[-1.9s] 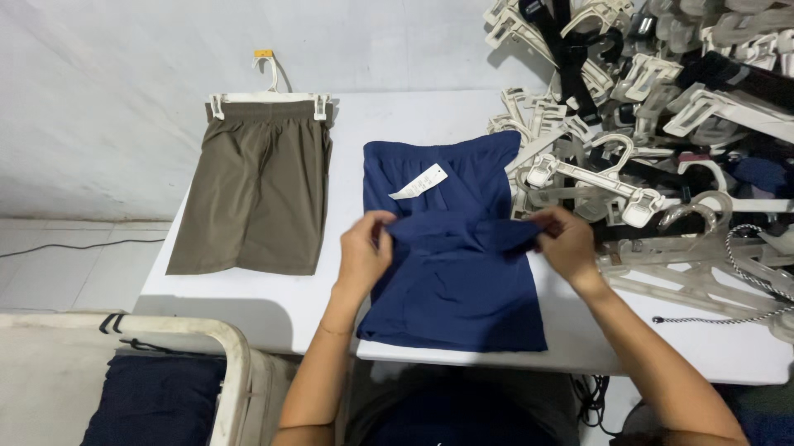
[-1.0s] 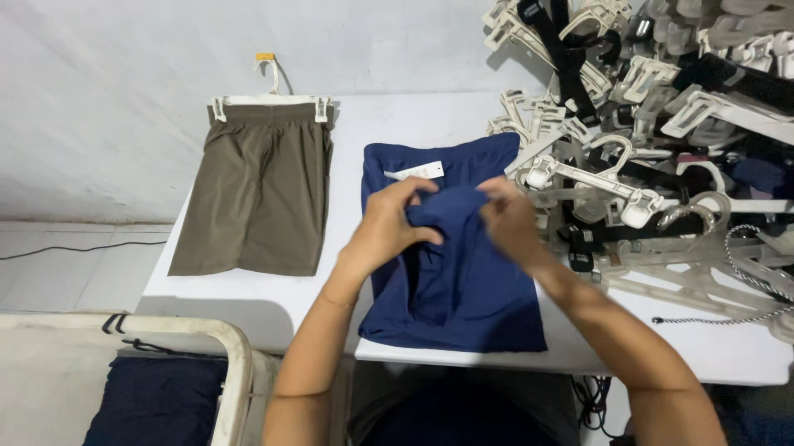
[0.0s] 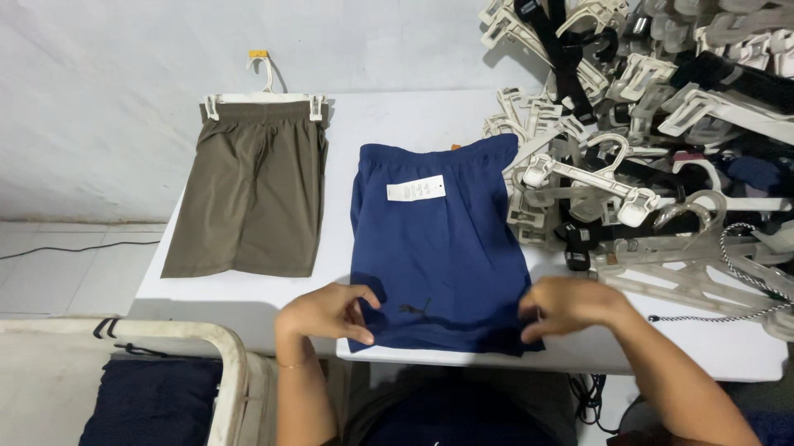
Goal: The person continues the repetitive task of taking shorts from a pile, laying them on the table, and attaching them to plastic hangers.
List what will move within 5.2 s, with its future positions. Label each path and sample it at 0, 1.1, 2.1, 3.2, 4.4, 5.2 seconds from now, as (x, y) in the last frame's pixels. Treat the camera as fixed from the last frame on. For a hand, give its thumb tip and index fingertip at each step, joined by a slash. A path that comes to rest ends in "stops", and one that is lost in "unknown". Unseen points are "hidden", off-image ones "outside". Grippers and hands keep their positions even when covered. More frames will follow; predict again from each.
blue athletic shorts: (438, 245) (440, 246) (442, 247) (458, 258) (458, 252) (446, 247)
left hand: (373, 340)/(376, 310) (350, 159)/(343, 164) (484, 137)/(476, 122) (466, 120)/(449, 117) (493, 135)/(468, 120) (358, 155)/(352, 156)
right hand: (519, 334)/(527, 324) (511, 141)/(521, 140) (496, 261)/(518, 252) (522, 282)/(532, 283) (549, 326)/(543, 306) (497, 141)/(502, 123)

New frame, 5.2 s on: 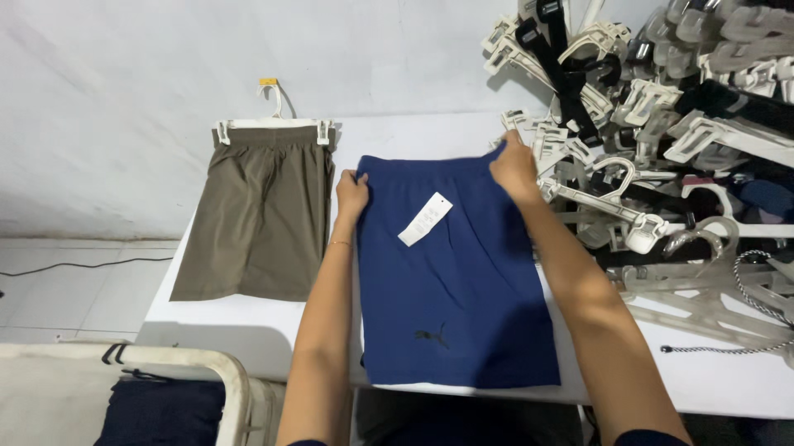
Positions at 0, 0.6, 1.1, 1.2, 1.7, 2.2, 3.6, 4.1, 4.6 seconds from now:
blue athletic shorts: (450, 266) (447, 273) (457, 294) (453, 303) (451, 303) stops
clear plastic clip hanger: (700, 275) (700, 275) (700, 275) (700, 275) (700, 275) (701, 274) (756, 270) (717, 238) (687, 236)
black-and-white braided cord: (763, 310) (763, 310) (763, 310) (763, 310) (763, 310) (760, 309) outside outside outside
left hand: (363, 174)/(357, 175) (373, 185)/(362, 179) (369, 245)/(367, 210) (374, 259)/(374, 232) (388, 253)/(377, 229) (642, 283)/(648, 265) (680, 279)/(671, 272) (672, 245)/(662, 245) (590, 230)/(583, 224)
right hand: (500, 161)/(505, 142) (508, 180)/(516, 165) (529, 230)/(530, 213) (523, 246)/(525, 231) (535, 258)/(555, 240) (755, 258)/(753, 248) outside outside outside

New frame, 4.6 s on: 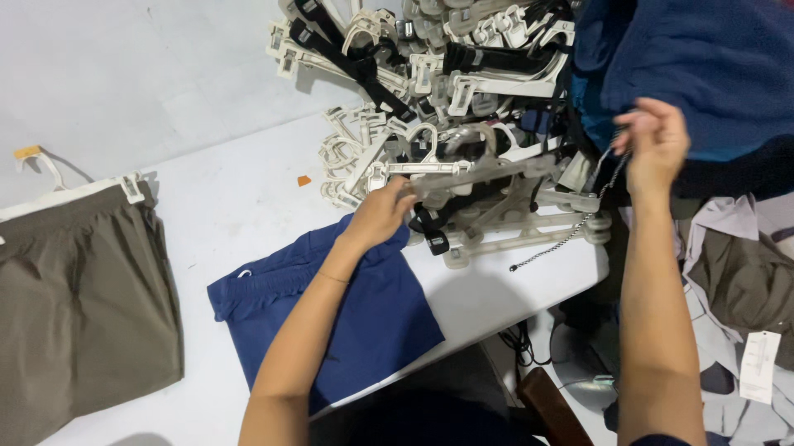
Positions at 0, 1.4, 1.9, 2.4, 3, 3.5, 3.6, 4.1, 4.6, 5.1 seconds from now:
clear plastic clip hanger: (486, 175) (337, 248) (337, 248) (335, 247) (336, 246) (327, 244) (325, 238) (326, 210) (298, 227) (292, 241)
black-and-white braided cord: (595, 204) (346, 347) stops
left hand: (413, 198)/(407, 194) (285, 282)/(278, 254) (284, 278)/(280, 254) (279, 276)/(273, 252) (283, 272)/(276, 249) (265, 266)/(266, 252) (261, 264)/(261, 249) (256, 283)/(240, 263) (249, 282)/(233, 262) (242, 296)/(236, 282)
right hand: (643, 111)/(642, 105) (286, 270)/(300, 258) (285, 263)/(307, 261) (288, 271)/(283, 246) (283, 256)/(286, 250) (281, 265)/(278, 251) (280, 260)/(278, 252) (274, 229)/(272, 222) (254, 252)/(249, 247) (239, 260)/(242, 262)

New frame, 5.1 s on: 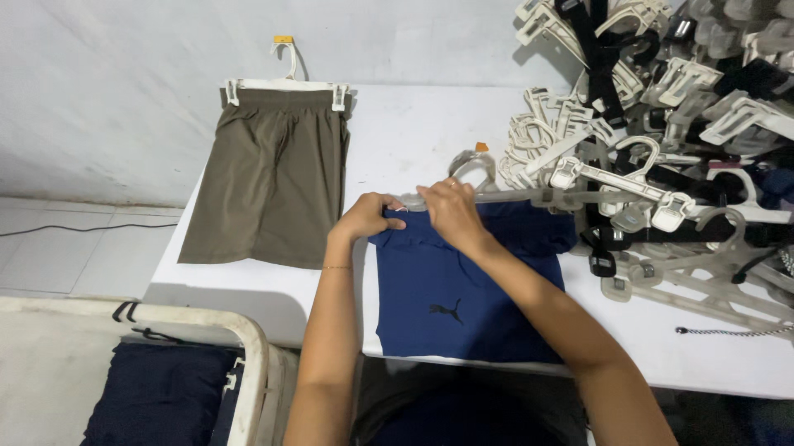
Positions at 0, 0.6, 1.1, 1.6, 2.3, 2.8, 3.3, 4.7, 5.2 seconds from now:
left hand: (405, 226)/(403, 212) (408, 213)/(403, 207) (413, 208)/(420, 194) (410, 204)/(417, 192) (410, 207)/(418, 196) (408, 204)/(414, 193) (415, 204)/(412, 195) (416, 219)/(417, 209) (416, 215)/(415, 206)
right hand: (422, 193)/(420, 197) (432, 205)/(423, 199) (429, 214)/(426, 186) (426, 215)/(442, 202) (435, 208)/(445, 204) (439, 203)/(426, 208) (433, 207)/(427, 207) (477, 143)/(470, 146) (496, 107)/(494, 90)

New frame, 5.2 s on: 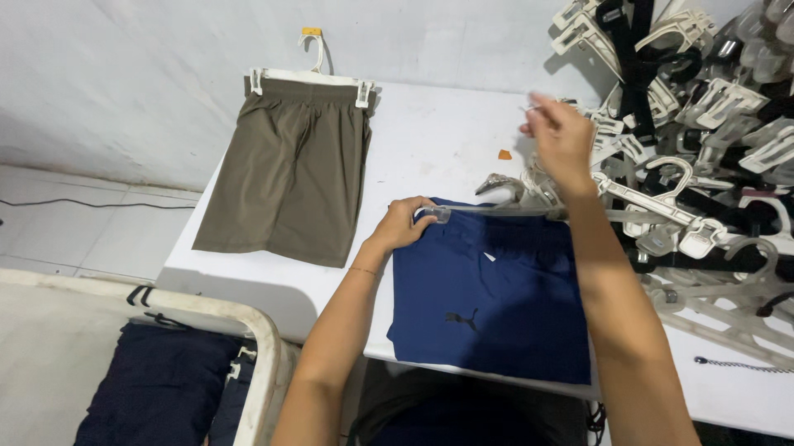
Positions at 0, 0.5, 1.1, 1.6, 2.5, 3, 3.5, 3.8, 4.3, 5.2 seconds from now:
right hand: (530, 115)/(530, 97) (445, 207)/(447, 200) (437, 207)/(445, 208) (435, 206)/(444, 208) (439, 203)/(444, 203) (441, 218)/(441, 211) (438, 213)/(441, 210) (435, 209)/(439, 208) (436, 206)/(442, 209) (456, 223)/(457, 216)

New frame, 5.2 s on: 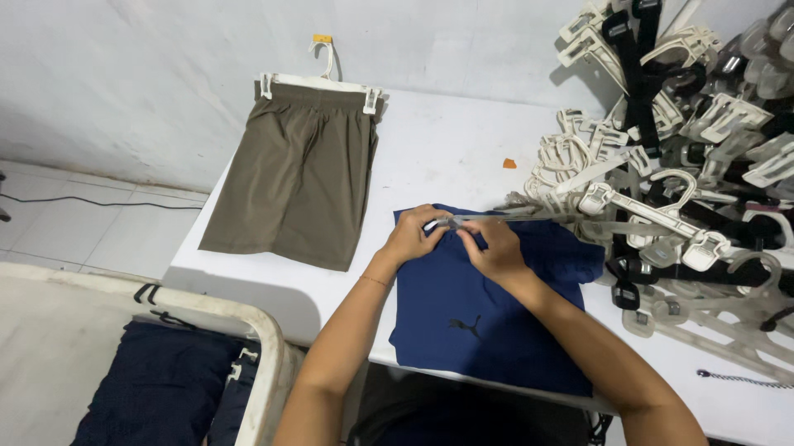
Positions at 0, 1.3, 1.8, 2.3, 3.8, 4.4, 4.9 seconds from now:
left hand: (449, 226)/(452, 217) (449, 228)/(450, 216) (440, 216)/(444, 208) (466, 201)/(466, 193) (548, 234)/(546, 212) (541, 217)/(533, 212) (535, 221)/(533, 204)
right hand: (462, 230)/(464, 223) (448, 229)/(451, 215) (471, 224)/(474, 207) (559, 218)/(559, 204) (550, 258)/(574, 214) (541, 263)/(556, 242) (551, 253)/(561, 237)

